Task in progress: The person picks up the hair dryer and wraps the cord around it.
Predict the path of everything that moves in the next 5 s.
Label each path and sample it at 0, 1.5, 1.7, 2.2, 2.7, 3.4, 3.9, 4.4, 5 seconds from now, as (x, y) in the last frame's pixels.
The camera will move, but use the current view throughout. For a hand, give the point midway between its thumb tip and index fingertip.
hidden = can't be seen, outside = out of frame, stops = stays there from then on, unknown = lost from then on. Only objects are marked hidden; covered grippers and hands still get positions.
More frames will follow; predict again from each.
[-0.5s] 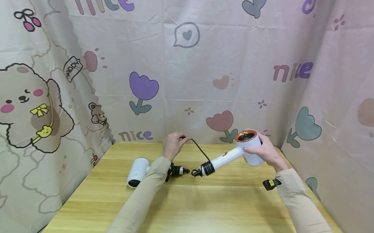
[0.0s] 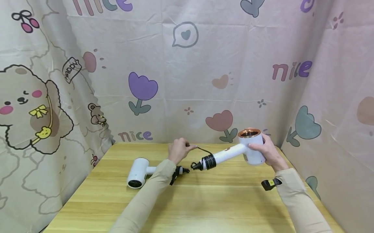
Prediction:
white hair dryer with copper ring and black cord: (237, 151) (242, 139) (240, 140) (235, 145) (234, 150) (233, 158) (234, 157) (236, 143) (234, 142)
left hand: (190, 149) (207, 167) (204, 162) (198, 148) (191, 143) (195, 147) (198, 153) (203, 156) (207, 160)
right hand: (246, 140) (253, 134) (251, 135) (248, 135) (245, 138) (239, 144) (242, 144) (248, 137) (249, 135)

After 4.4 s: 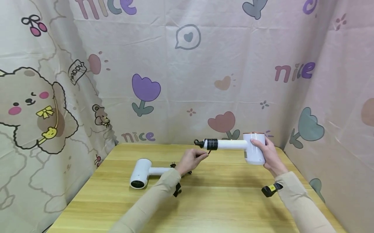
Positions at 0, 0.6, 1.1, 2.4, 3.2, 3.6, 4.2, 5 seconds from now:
white hair dryer with copper ring and black cord: (238, 144) (236, 143) (236, 147) (234, 155) (232, 162) (232, 166) stops
left hand: (205, 157) (209, 160) (209, 156) (209, 159) (211, 168) (213, 170) (217, 172) (221, 180)
right hand: (251, 139) (251, 136) (247, 141) (240, 149) (239, 158) (240, 163) (241, 166) (238, 169)

